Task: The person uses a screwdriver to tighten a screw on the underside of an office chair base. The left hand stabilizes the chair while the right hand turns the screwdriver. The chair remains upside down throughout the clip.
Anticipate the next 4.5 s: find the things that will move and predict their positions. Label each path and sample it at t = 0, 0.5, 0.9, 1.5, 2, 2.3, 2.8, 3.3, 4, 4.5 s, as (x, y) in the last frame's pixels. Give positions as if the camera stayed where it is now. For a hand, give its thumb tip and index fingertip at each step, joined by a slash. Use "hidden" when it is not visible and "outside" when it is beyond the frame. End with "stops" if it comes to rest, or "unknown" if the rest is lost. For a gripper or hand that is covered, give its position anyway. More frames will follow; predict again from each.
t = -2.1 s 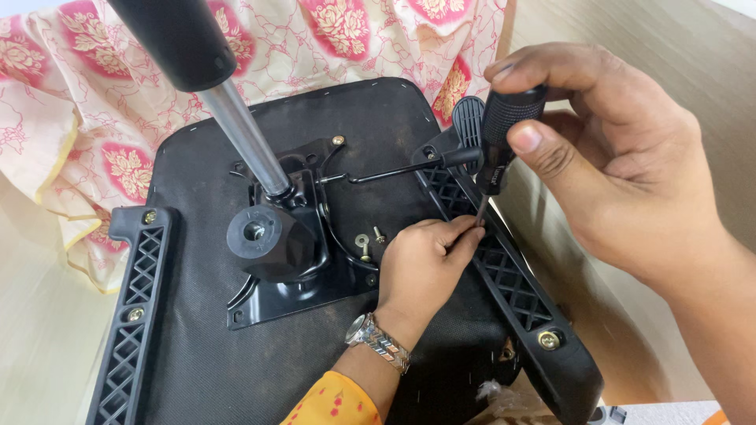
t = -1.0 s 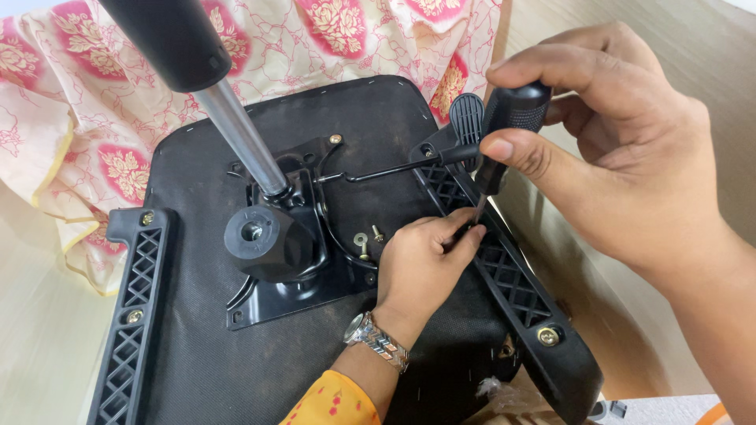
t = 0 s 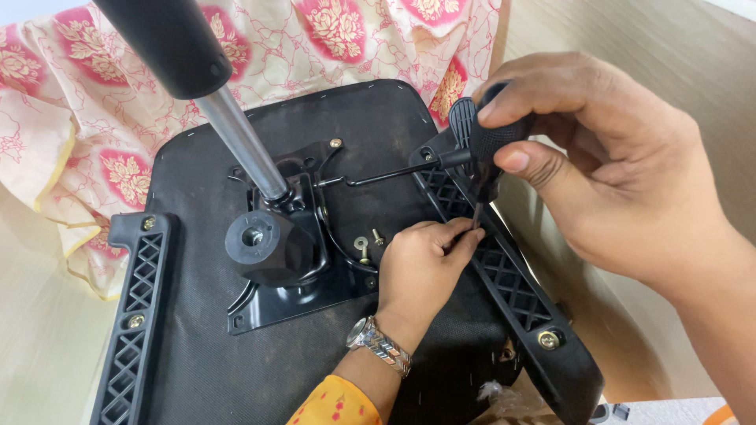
black-handled screwdriver: (490, 144) (488, 144) (485, 154) (491, 153) (495, 149) (488, 153) (498, 151) (486, 161) (493, 152) (489, 162)
right hand: (497, 158)/(495, 118) (488, 164)/(488, 82) (499, 154)/(485, 101) (503, 150)/(495, 104) (491, 152)/(498, 92) (509, 154)/(501, 102) (491, 161)/(493, 99) (502, 160)/(483, 113) (503, 160)/(495, 100) (502, 165)/(488, 119)

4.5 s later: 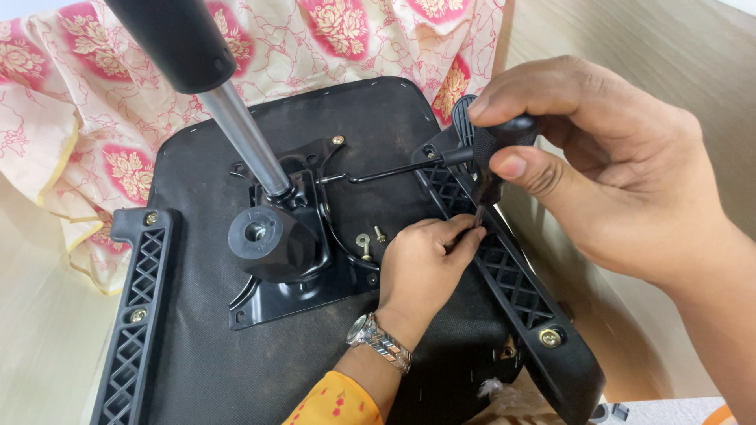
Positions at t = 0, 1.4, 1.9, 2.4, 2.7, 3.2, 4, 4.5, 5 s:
black-handled screwdriver: (493, 159) (508, 148) (496, 156) (510, 149) (505, 146) (499, 151) (499, 157) (504, 152) (500, 151)
right hand: (506, 162)/(492, 116) (499, 151)/(510, 93) (499, 170)/(494, 118) (507, 152)/(518, 94) (508, 150)/(506, 86) (509, 155)/(505, 102) (507, 170)/(505, 119) (501, 155)/(508, 102) (493, 172)/(501, 99)

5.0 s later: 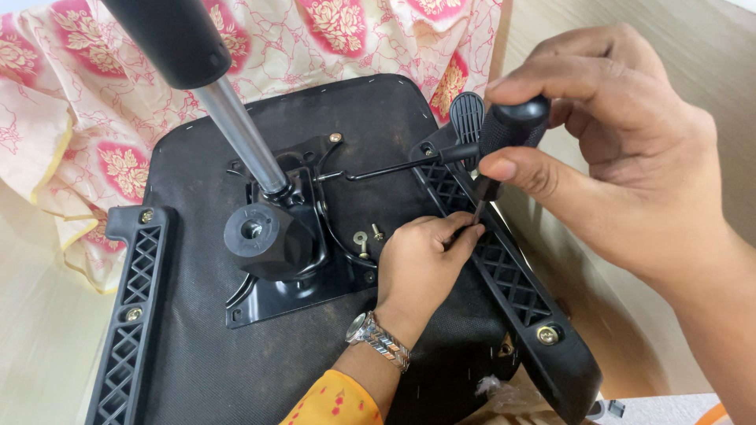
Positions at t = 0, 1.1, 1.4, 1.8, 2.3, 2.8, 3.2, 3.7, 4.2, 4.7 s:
right hand: (494, 169)/(502, 95) (517, 149)/(499, 92) (502, 156)/(511, 97) (527, 147)/(526, 107) (494, 161)/(513, 104) (512, 150)/(516, 81) (488, 184)/(497, 108) (512, 147)/(507, 82) (498, 161)/(507, 100) (510, 168)/(500, 123)

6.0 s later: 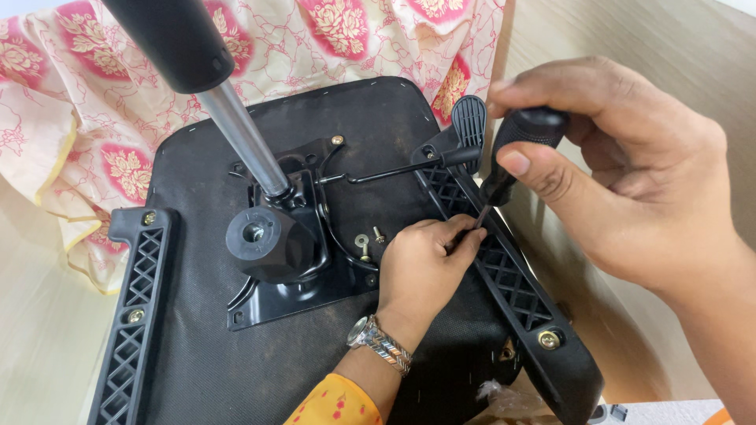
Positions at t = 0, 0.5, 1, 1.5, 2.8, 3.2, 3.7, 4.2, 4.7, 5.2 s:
right hand: (513, 163)/(520, 101) (511, 163)/(517, 105) (526, 158)/(526, 100) (499, 159)/(510, 101) (517, 166)/(512, 128) (534, 170)/(516, 125) (532, 155)/(519, 118) (507, 148)/(522, 98) (505, 158)/(507, 113) (541, 128)/(523, 89)

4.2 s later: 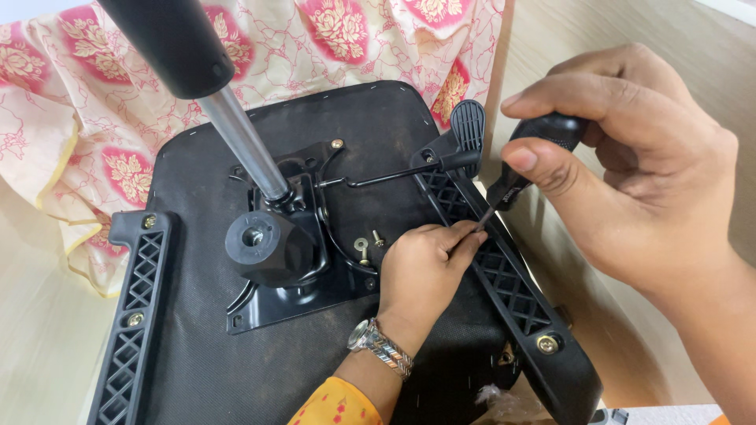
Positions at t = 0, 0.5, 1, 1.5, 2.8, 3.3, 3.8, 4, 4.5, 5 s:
black-handled screwdriver: (524, 161) (517, 166) (519, 152) (523, 144) (513, 164) (512, 143) (517, 147) (503, 153) (523, 134) (529, 132)
right hand: (507, 152)/(523, 102) (506, 162)/(508, 117) (542, 132)/(524, 93) (532, 141)/(541, 83) (497, 188)/(516, 123) (521, 146)/(528, 74) (517, 149)/(532, 86) (516, 152)/(519, 87) (522, 127)/(550, 63) (532, 119)/(554, 53)

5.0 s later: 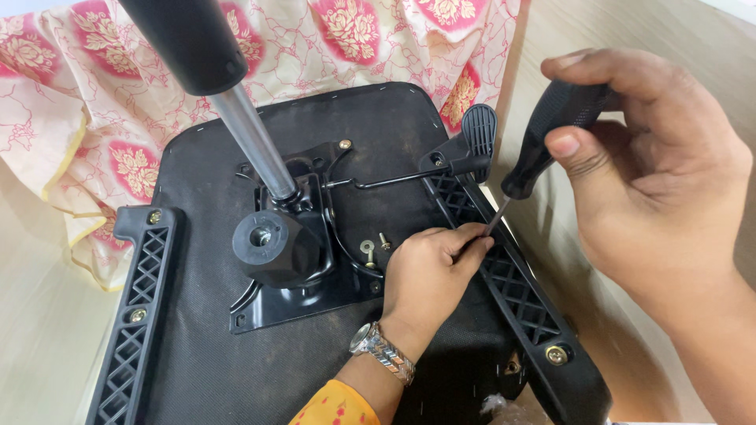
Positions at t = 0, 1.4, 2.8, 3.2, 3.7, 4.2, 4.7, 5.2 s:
black-handled screwdriver: (543, 141) (502, 167) (513, 158) (524, 148) (522, 151) (539, 139) (527, 142) (534, 135)
right hand: (547, 127)/(571, 61) (519, 170)/(511, 110) (530, 146)/(532, 102) (523, 152)/(544, 89) (523, 158)/(541, 107) (519, 142)/(556, 59) (531, 147)/(543, 66) (535, 133)/(552, 58)

